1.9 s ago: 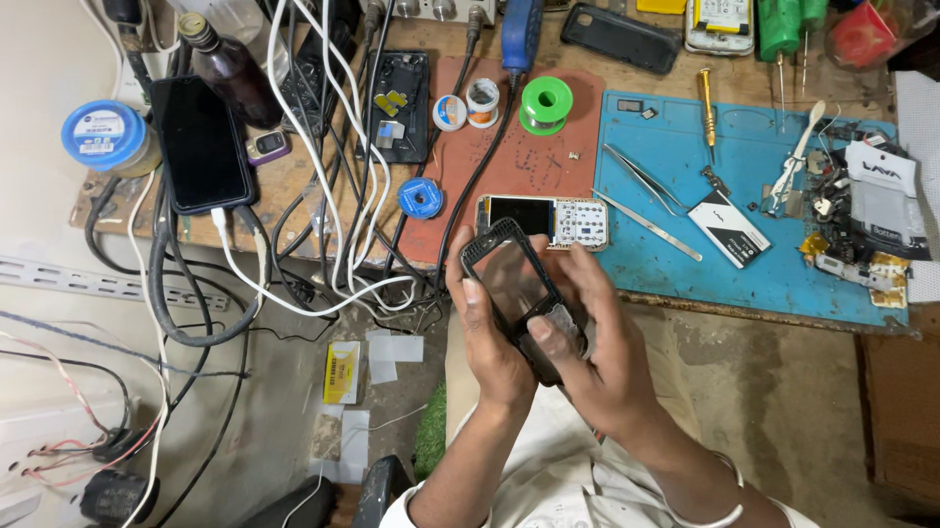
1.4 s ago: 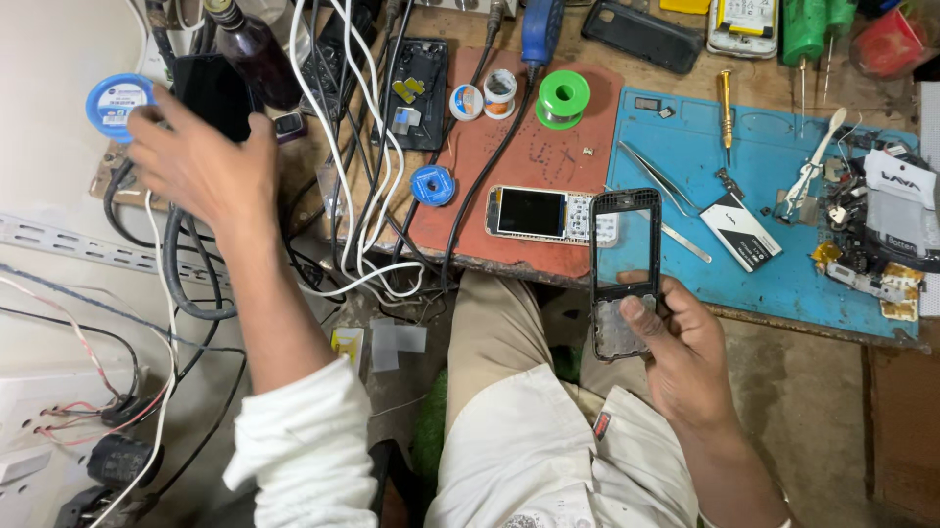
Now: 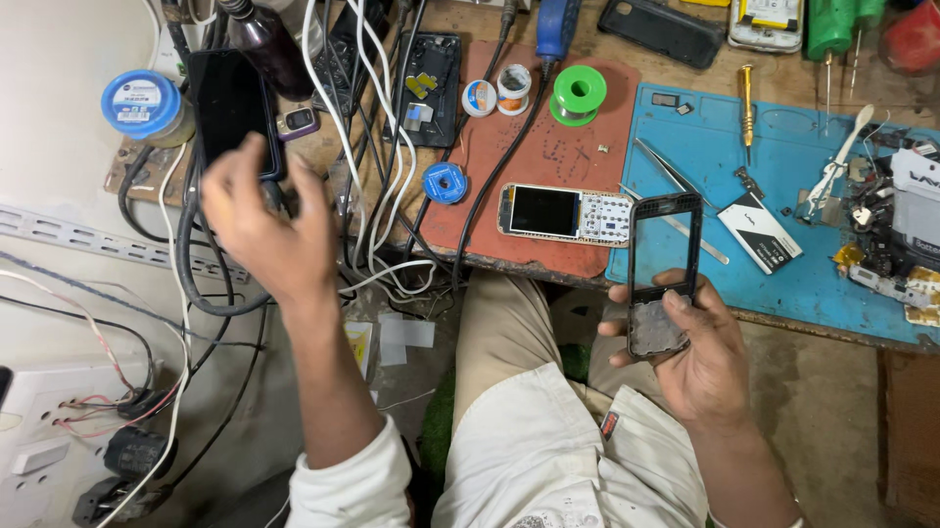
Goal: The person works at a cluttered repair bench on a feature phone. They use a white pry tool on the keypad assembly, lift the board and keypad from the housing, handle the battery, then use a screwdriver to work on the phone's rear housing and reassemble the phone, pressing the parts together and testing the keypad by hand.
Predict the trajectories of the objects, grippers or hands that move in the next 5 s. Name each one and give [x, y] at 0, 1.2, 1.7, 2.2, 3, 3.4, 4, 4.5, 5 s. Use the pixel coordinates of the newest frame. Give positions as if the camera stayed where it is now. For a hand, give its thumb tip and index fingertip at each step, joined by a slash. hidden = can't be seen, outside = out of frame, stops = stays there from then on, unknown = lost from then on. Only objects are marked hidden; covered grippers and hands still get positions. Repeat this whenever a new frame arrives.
black phone front housing: [662, 276] [682, 272] [677, 273] [679, 277] [673, 281] [673, 283] [675, 282] [664, 210] [567, 204]
smartphone in blue case: [237, 116] [230, 109] [145, 85] [140, 73] [134, 72] [127, 76] [136, 73] [229, 107] [230, 118]
left hand: [302, 159]/[256, 132] [290, 136]/[160, 98] [257, 156]/[105, 124] [261, 151]/[103, 125] [256, 153]/[96, 128] [248, 152]/[91, 130] [256, 149]/[101, 115] [287, 126]/[146, 82] [313, 163]/[261, 151]
right hand: [678, 298]/[658, 278] [731, 290]/[676, 256] [728, 289]/[669, 257] [728, 294]/[671, 261] [719, 297]/[664, 268] [718, 300]/[664, 272] [727, 294]/[664, 267] [694, 244]/[668, 199] [580, 246]/[568, 200]

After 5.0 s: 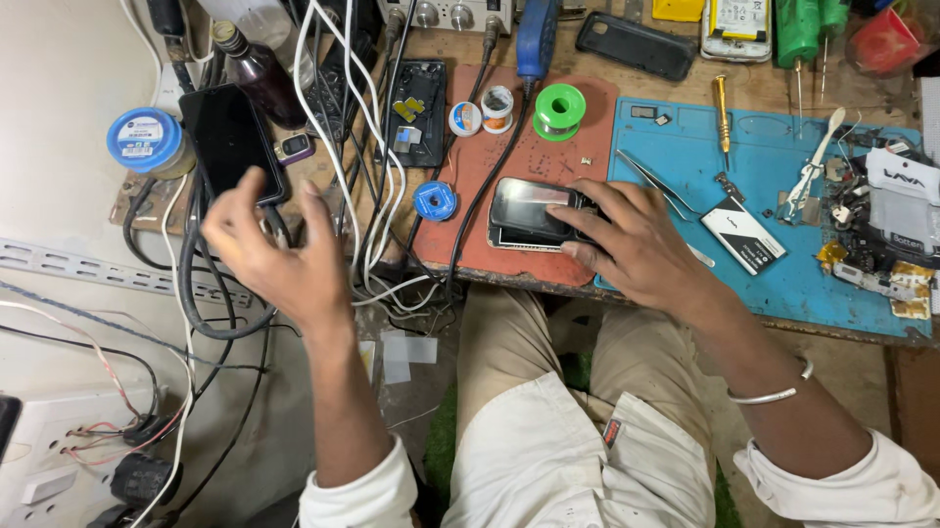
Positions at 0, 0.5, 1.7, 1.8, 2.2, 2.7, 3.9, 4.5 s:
black phone front housing: [555, 211] [550, 225] [549, 258] [550, 260] [546, 256] [547, 245] [590, 252] [631, 242]
gold feature phone body: [543, 239] [546, 229] [545, 245] [547, 246] [540, 244] [543, 231] [587, 241] [627, 225]
left hand: [311, 185]/[261, 175] [498, 236]/[482, 230] [495, 203]/[496, 232] [503, 205]/[502, 234] [491, 201]/[504, 233] [511, 187]/[510, 214] [565, 257]/[563, 229] [577, 240]/[589, 216]
right hand: [570, 251]/[555, 208] [568, 263]/[550, 222] [559, 272]/[565, 239] [557, 270]/[560, 241] [552, 270]/[552, 239] [563, 256]/[566, 228] [628, 256]/[613, 237] [659, 245]/[643, 206]

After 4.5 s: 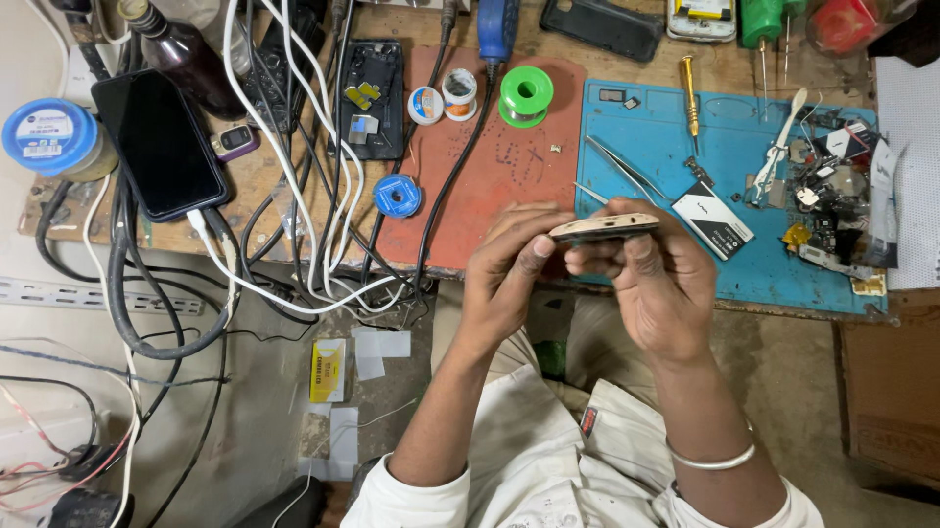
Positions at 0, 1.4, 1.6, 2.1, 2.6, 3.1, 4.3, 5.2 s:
black phone front housing: [605, 236] hidden hidden hidden [542, 219] [537, 230] [563, 241] hidden
gold feature phone body: [604, 224] [552, 227] [548, 223] [550, 223] [545, 236] [537, 239] [561, 255] [522, 226]
left hand: [549, 236]/[561, 210] [479, 254]/[467, 199] [477, 248]/[463, 193] [480, 249]/[467, 197] [484, 251]/[485, 214] [501, 252]/[504, 226] [551, 287]/[523, 228] [508, 226]/[452, 171]
right hand: [633, 240]/[616, 199] [581, 264]/[581, 240] [575, 263]/[577, 238] [611, 241]/[638, 180] [609, 240]/[615, 200] [598, 236]/[594, 212] [604, 265]/[593, 237] [583, 235]/[580, 221]

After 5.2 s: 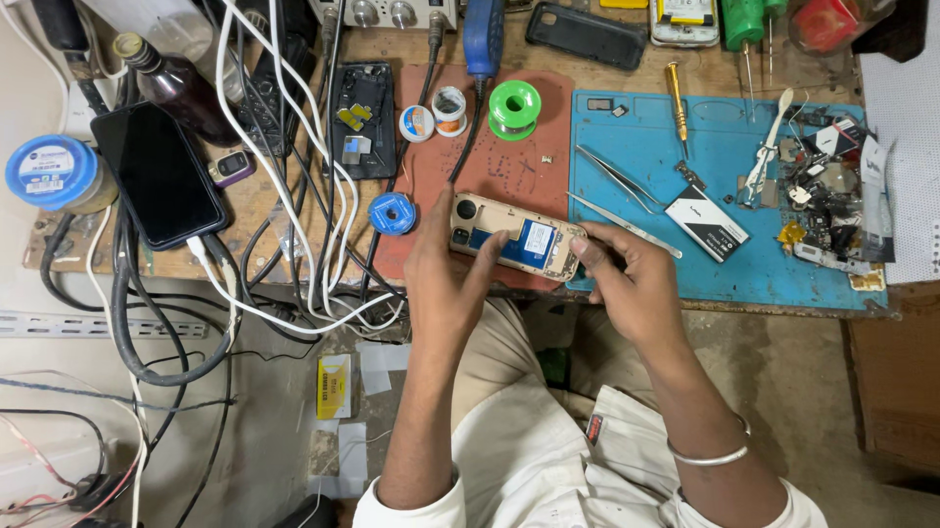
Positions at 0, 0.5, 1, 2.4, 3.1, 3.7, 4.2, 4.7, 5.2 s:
black phone back cover: [585, 35] [585, 35] [585, 35] [573, 78] [583, 84] [539, 118] stops
green solder spool: [514, 110] [514, 110] [514, 110] [514, 110] [556, 129] [549, 145] stops
gold precision screwdriver: [677, 107] [677, 107] [677, 107] [677, 107] [677, 107] [677, 107] [677, 107] [687, 36] [592, 16]
left hand: [501, 237]/[444, 185] [530, 258]/[458, 180] [537, 270]/[476, 190] [522, 199]/[484, 159] [545, 143]/[546, 125] [528, 230]/[497, 193] stops
right hand: [576, 243]/[574, 229] [576, 239]/[591, 234] [644, 81]/[663, 46] [614, 127]/[637, 12] [617, 137]/[647, 24] [572, 158]/[584, 56] [676, 95]/[694, 69] [675, 76]/[686, 72] [583, 64]/outside

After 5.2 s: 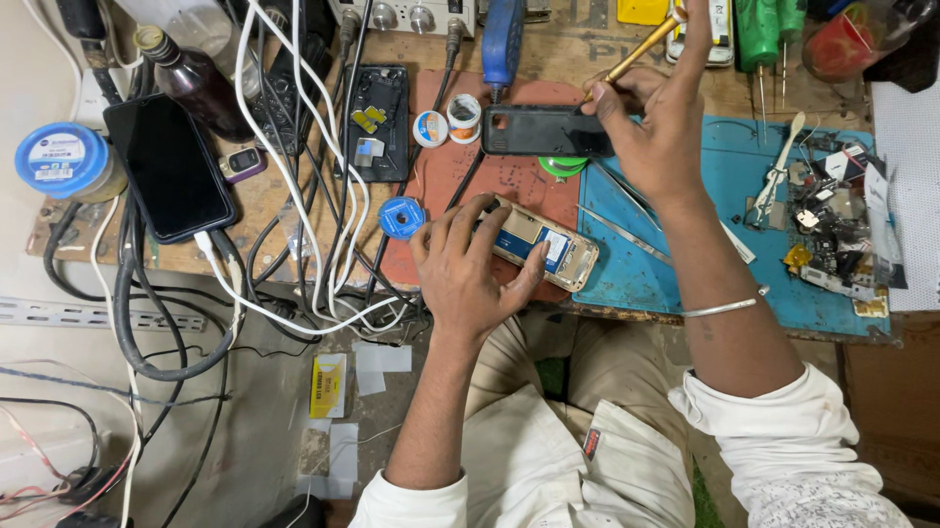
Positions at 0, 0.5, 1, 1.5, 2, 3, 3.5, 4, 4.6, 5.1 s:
gold precision screwdriver: [636, 56] [614, 66] [624, 126] [626, 200] [618, 198] [552, 197] [543, 196] [555, 207] [576, 202] [579, 197]
left hand: [541, 247]/[503, 210] [541, 246]/[503, 209] [547, 252]/[498, 199] [548, 253]/[507, 225] [545, 251]/[506, 224] [525, 234]/[506, 226] [519, 229]/[505, 224] stops
right hand: [598, 83]/[689, 2] [590, 91]/[658, 13] [599, 152]/[695, 81] [599, 207]/[679, 163] [594, 208]/[670, 163] [570, 194]/[608, 136] [559, 207]/[596, 145] [558, 214]/[597, 147] [561, 213]/[603, 134] [558, 220]/[594, 142]

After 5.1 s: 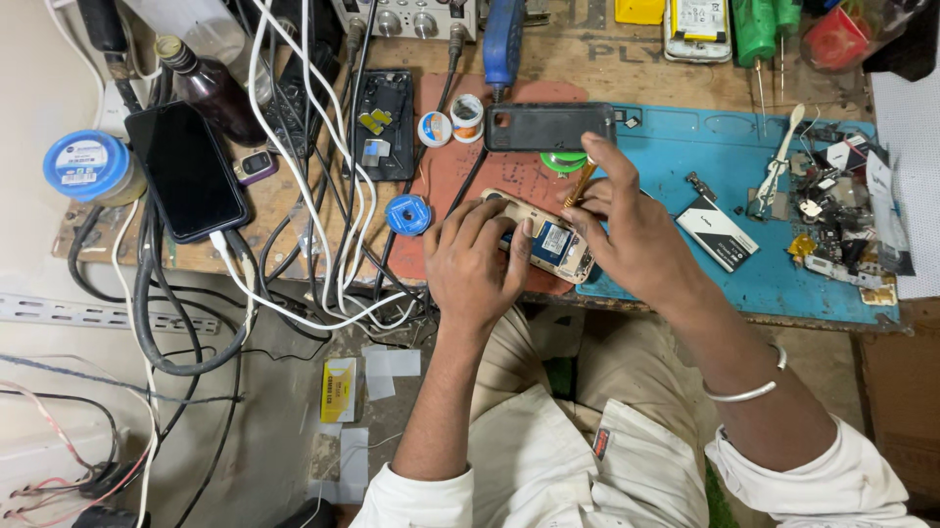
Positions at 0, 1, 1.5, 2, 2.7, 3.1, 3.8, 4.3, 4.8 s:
gold precision screwdriver: [580, 182] [687, 110] [652, 111] [661, 110] [616, 209] [611, 212] [577, 228] [568, 222] [557, 222]
left hand: [524, 226]/[510, 225] [525, 226]/[509, 226] [526, 229]/[510, 226] [543, 274]/[526, 197] [553, 265]/[520, 185] [550, 265]/[521, 184] [549, 264]/[527, 210] stops
right hand: [564, 216]/[599, 135] [634, 136]/[746, 85] [621, 130]/[707, 77] [624, 129]/[725, 75] [578, 235]/[660, 171] [577, 238]/[650, 174] [562, 252]/[603, 196] [552, 252]/[587, 187] [541, 254]/[569, 190]

